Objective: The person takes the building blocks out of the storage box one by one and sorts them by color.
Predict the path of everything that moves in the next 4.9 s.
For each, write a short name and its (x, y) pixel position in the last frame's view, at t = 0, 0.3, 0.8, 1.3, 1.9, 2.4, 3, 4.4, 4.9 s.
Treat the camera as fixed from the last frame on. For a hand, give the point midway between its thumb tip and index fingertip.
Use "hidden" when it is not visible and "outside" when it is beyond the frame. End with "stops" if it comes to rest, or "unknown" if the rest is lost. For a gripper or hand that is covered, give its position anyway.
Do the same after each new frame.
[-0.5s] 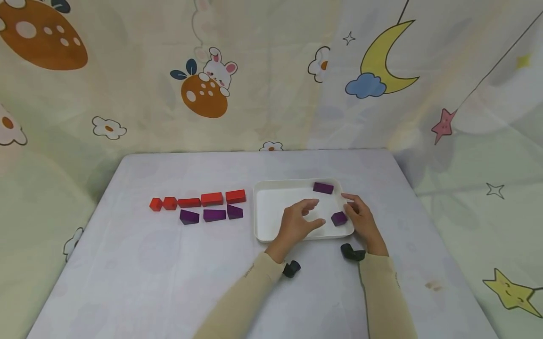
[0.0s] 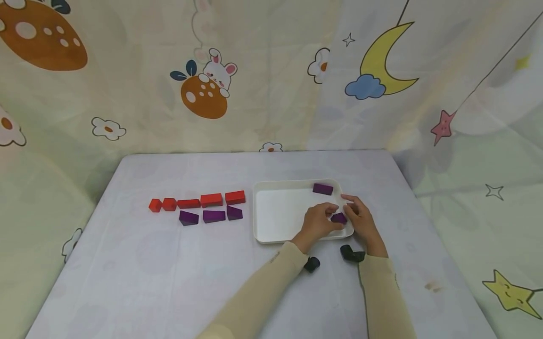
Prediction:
small purple cube block: (339, 218) (338, 219) (309, 215) (219, 214) (166, 219) stops
left hand: (344, 218) (342, 220) (313, 217) (221, 213) (165, 218) (174, 209) (279, 193) (320, 190) (310, 189)

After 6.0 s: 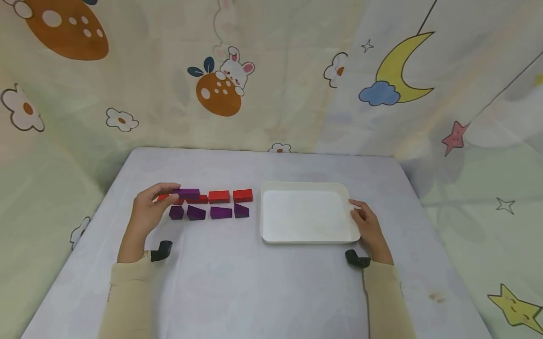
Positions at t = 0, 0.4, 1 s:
long purple rectangular block: (187, 193) (152, 204) (156, 217)
left hand: (178, 190) (143, 201) (148, 215)

